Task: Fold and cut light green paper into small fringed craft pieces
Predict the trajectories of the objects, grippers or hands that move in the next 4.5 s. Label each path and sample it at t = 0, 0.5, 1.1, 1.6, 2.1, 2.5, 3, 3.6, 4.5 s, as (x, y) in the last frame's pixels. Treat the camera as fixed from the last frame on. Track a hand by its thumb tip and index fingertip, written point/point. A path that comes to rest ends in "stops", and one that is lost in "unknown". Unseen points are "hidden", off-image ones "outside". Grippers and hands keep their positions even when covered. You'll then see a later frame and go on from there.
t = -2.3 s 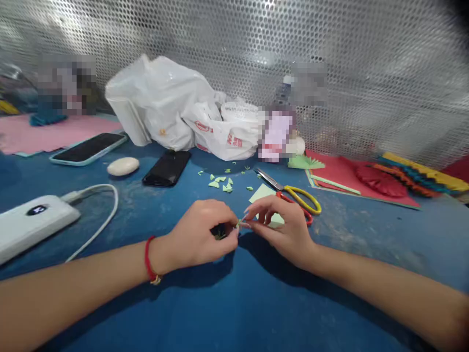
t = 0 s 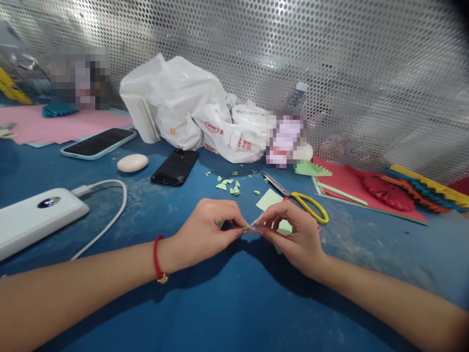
tiny folded green paper piece: (248, 228) (248, 241) (248, 249) (241, 221) (235, 200) (232, 203) (232, 203) hidden hidden
pile of green paper scraps: (229, 185) (229, 185) (229, 185) (229, 185) (229, 185) (229, 185) (233, 187) (236, 192) hidden
left hand: (247, 227)/(249, 234) (257, 244)/(248, 249) (257, 250)/(249, 251) (253, 263)/(245, 270) (236, 197)/(219, 201) (218, 186)/(224, 170) (216, 193)/(224, 189) (226, 197)/(232, 181) (207, 181)/(205, 170)
right hand: (257, 228)/(261, 222) (248, 247)/(255, 248) (256, 246)/(260, 257) (253, 257)/(263, 273) (258, 233)/(276, 247) (256, 240)/(269, 252) (260, 228)/(263, 237) (244, 230)/(244, 196) (212, 188)/(209, 167)

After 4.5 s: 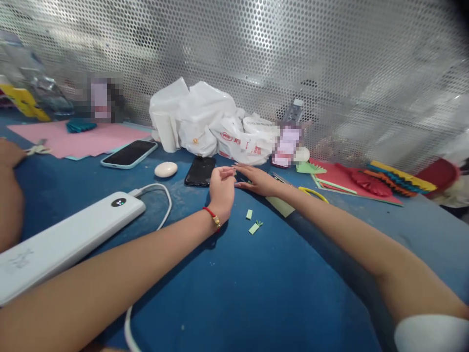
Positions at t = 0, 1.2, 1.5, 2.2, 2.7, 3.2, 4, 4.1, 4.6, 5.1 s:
left hand: (233, 180)/(232, 170) (241, 182)/(245, 180) (243, 183)/(247, 181) (246, 185)/(250, 184) (246, 185)/(250, 184) (245, 184)/(250, 184) (259, 205)/(261, 189) (249, 192)/(251, 178) (268, 221)/(276, 210) (256, 209)/(263, 194)
right hand: (235, 186)/(229, 169) (250, 175)/(253, 174) (277, 164)/(280, 165) (283, 161)/(283, 162) (266, 181)/(262, 180) (267, 187)/(261, 187) (290, 183)/(294, 186) (294, 182)/(297, 184) (255, 174)/(253, 168) (252, 172)/(247, 169)

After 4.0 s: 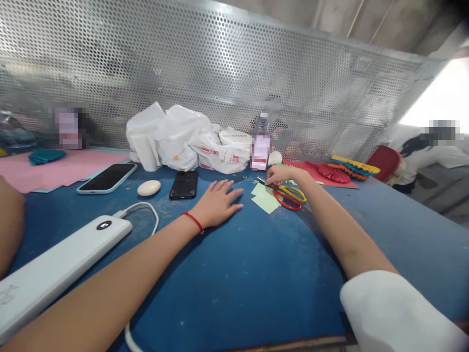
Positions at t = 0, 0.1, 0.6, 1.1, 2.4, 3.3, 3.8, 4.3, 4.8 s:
light green paper sheet: (267, 202) (267, 202) (267, 202) (267, 202) (261, 202) (267, 203) (260, 194) (262, 201) (263, 203)
left hand: (243, 206)/(244, 192) (233, 197)/(233, 184) (252, 219)/(258, 209) (241, 211)/(245, 197) (254, 213)/(253, 197) (259, 202)/(254, 212) (257, 196)/(253, 206) (250, 187)/(254, 211) (261, 210)/(255, 215)
right hand: (269, 184)/(273, 186) (272, 183)/(275, 184) (236, 180)/(235, 175) (233, 178)/(229, 177) (255, 198)/(260, 205) (266, 189)/(264, 204) (264, 196)/(261, 197) (261, 201)/(262, 207) (261, 203)/(261, 207)

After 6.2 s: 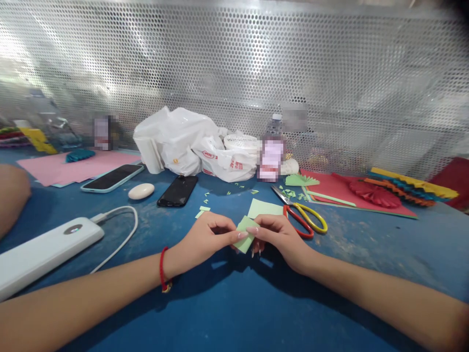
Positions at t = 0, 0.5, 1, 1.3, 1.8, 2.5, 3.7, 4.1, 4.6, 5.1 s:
light green paper sheet: (245, 234) (245, 234) (245, 233) (245, 233) (245, 231) (245, 229) (245, 220) (245, 221) (245, 222) (247, 226)
left hand: (247, 241)/(239, 247) (247, 238)/(240, 244) (249, 233)/(238, 246) (248, 232)/(239, 244) (244, 229)/(236, 242) (244, 228)/(235, 242) (245, 225)/(236, 238) (246, 225)/(233, 239) stops
right hand: (248, 229)/(250, 240) (248, 230)/(249, 240) (248, 230)/(249, 240) (248, 229)/(248, 240) (247, 227)/(250, 237) (248, 225)/(254, 233) (247, 230)/(251, 234) (246, 231)/(252, 234) (245, 233)/(249, 235) (243, 239)/(244, 242)

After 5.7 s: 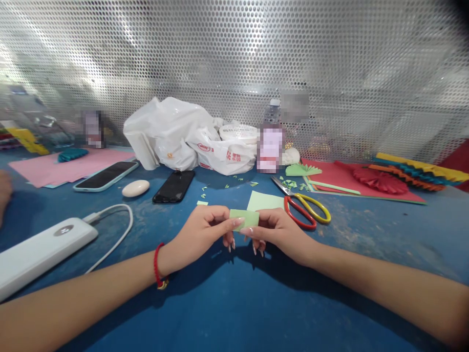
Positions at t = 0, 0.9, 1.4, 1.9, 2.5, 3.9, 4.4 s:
scissors with red and yellow handles: (296, 201) (296, 201) (296, 201) (296, 201) (296, 201) (291, 198) (279, 189)
light green paper sheet: (244, 219) (244, 219) (244, 221) (241, 219) (240, 222) (232, 212) (220, 194)
left hand: (245, 221)/(231, 237) (245, 222)/(231, 237) (250, 236)/(244, 242) (245, 232)/(240, 241) (237, 225)/(227, 239) (234, 215)/(222, 208) (215, 199)/(222, 203)
right hand: (243, 231)/(246, 238) (241, 230)/(246, 237) (241, 234)/(245, 240) (242, 231)/(247, 241) (241, 237)/(250, 245) (299, 210)/(303, 209) (273, 199)/(279, 189)

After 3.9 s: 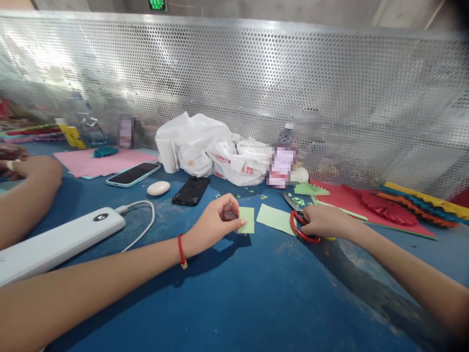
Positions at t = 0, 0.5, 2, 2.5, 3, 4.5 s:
scissors with red and yellow handles: (300, 215) (289, 204) (270, 220) (270, 224) stops
light green paper sheet: (246, 220) (238, 201) (237, 200) (235, 198) (235, 200) (237, 202)
left hand: (248, 222)/(237, 214) (234, 206)/(239, 209) (237, 198)/(228, 197) (237, 199)/(234, 198) (242, 202)/(236, 204) (242, 203)/(234, 208)
right hand: (306, 227)/(311, 227) (283, 213)/(289, 205) (260, 240)/(279, 232) (260, 245)/(279, 235) (260, 246)/(279, 235) (260, 240)/(280, 236)

